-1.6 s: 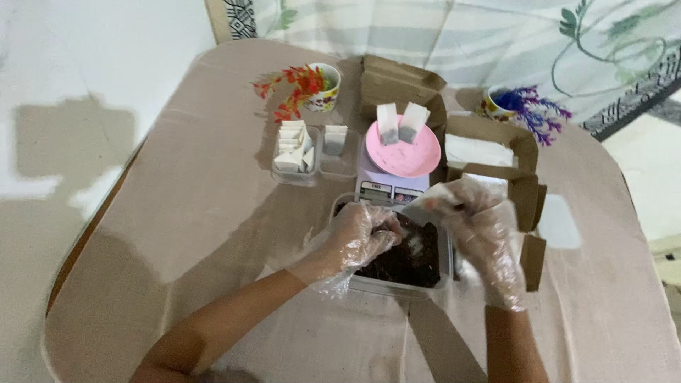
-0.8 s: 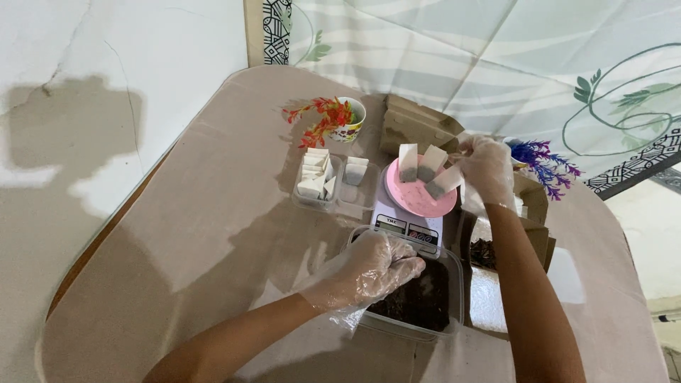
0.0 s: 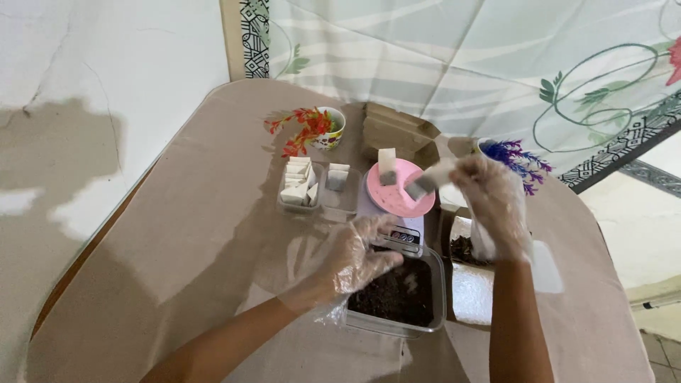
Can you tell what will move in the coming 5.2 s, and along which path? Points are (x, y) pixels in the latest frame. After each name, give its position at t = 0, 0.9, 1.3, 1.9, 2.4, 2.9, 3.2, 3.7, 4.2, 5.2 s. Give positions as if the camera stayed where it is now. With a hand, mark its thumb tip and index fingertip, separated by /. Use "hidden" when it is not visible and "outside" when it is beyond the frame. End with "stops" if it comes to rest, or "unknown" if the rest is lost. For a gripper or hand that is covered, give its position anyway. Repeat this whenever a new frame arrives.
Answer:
white filled tea bag: (429, 180) (440, 235) (435, 237) (441, 247) (460, 247) (445, 248) (442, 243) (439, 252) stops
left hand: (408, 258)/(401, 228) (441, 233)/(429, 225) (423, 237)/(415, 227) (435, 230)/(422, 223) (439, 218)/(443, 231) (449, 234)/(438, 224) (437, 235)/(428, 228) (445, 242)/(433, 218) (440, 237)/(431, 221) (450, 244)/(441, 221)
right hand: (448, 172)/(453, 171) (416, 265)/(417, 252) (432, 239)/(437, 236) (445, 239)/(443, 235) (466, 232)/(461, 235) (451, 236)/(446, 237) (449, 242)/(448, 234) (441, 238)/(449, 233) (445, 237)/(452, 225) (445, 239)/(448, 244)

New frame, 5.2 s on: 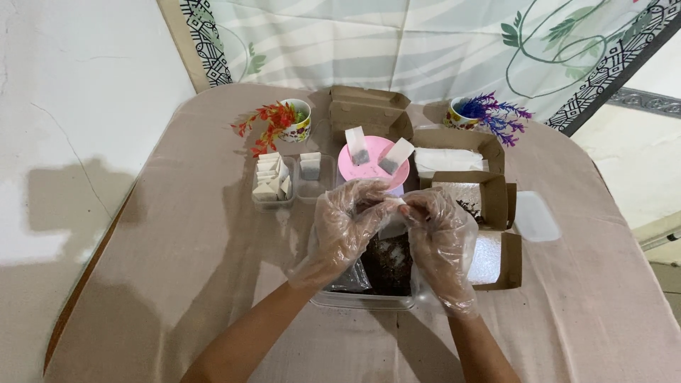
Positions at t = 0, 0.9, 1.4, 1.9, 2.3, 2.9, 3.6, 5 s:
left hand: (400, 205)/(391, 184) (397, 200)/(391, 204) (407, 206)/(396, 202) (405, 202)/(395, 200) (397, 205)/(391, 205) (407, 223)/(396, 215) (391, 208)/(388, 194) (383, 234)/(380, 225)
right hand: (397, 201)/(402, 206) (397, 209)/(393, 209) (398, 209)/(398, 205) (395, 207)/(397, 211) (393, 203)/(400, 198) (388, 213)/(399, 195) (389, 210)/(397, 198) (387, 225)/(392, 222)

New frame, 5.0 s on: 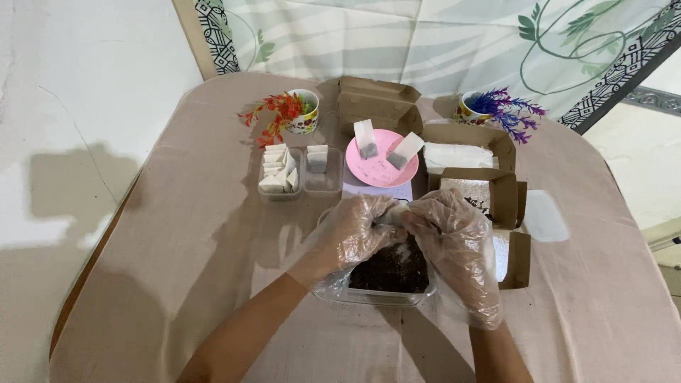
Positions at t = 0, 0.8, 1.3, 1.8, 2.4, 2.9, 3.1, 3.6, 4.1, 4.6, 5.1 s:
white filled tea bag: (395, 217) hidden hidden hidden hidden (316, 161) stops
left hand: (392, 229)/(389, 220) (321, 153)/(324, 182) (265, 132)/(257, 172) (260, 132)/(277, 172) (286, 138)/(288, 168) (347, 195)/(350, 196) (352, 202)/(353, 205) (357, 212)/(355, 219) (357, 204)/(347, 211) stops
right hand: (396, 219)/(401, 217) (354, 161)/(353, 160) (317, 141)/(318, 163) (309, 156)/(316, 166) (334, 169)/(332, 156) (349, 245)/(355, 237) (349, 265)/(352, 250) (380, 251)/(374, 242) (447, 211)/(448, 206) (389, 238)/(383, 229) (390, 238)/(392, 233)

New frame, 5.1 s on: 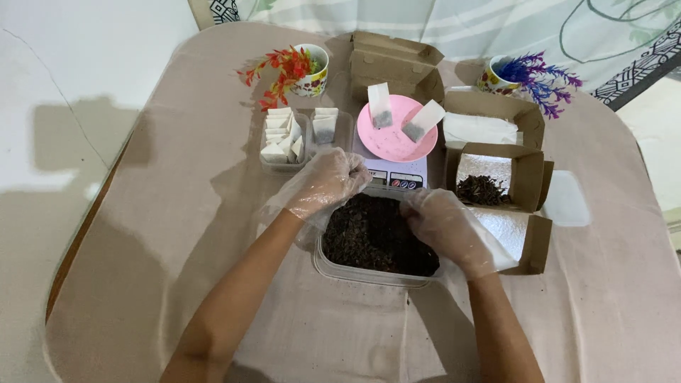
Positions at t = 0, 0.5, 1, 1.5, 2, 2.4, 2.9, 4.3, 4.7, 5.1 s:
right hand: (400, 216)/(402, 211) (399, 219)/(393, 210) (386, 229)/(376, 222) (388, 239)/(384, 236) (383, 247)/(381, 246) (411, 217)/(405, 213) (476, 186)/(475, 178) (416, 209)/(415, 203) (495, 173)/(488, 174) (385, 207)/(380, 200)

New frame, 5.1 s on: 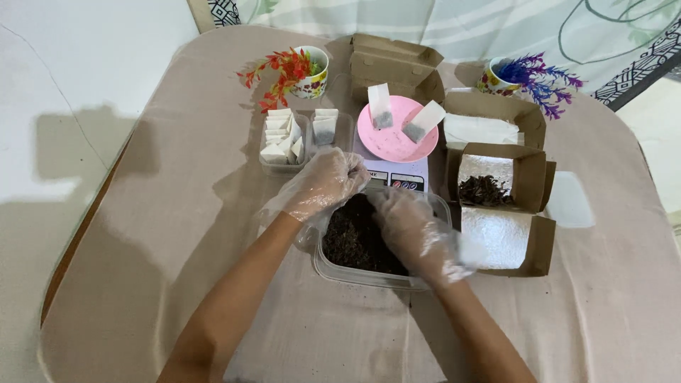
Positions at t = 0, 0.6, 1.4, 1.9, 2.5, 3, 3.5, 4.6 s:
right hand: (387, 207)/(382, 200) (398, 220)/(398, 213) (384, 216)/(387, 210) (497, 175)/(487, 175) (408, 216)/(410, 211) (427, 204)/(426, 200) (503, 187)/(491, 175) (454, 180)/(454, 183)

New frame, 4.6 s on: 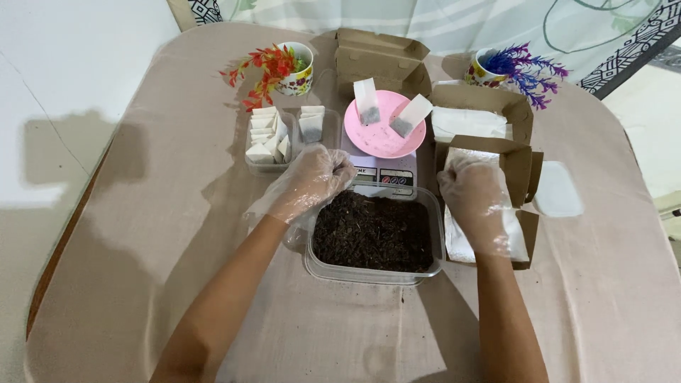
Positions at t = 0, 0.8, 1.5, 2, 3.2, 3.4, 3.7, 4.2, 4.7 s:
right hand: (441, 176)/(441, 179) (374, 210)/(377, 210) (377, 225)/(375, 220) (388, 233)/(381, 229) (393, 218)/(395, 219) (396, 214)/(394, 215) (471, 172)/(468, 167) (442, 189)/(430, 181) (382, 223)/(380, 215)

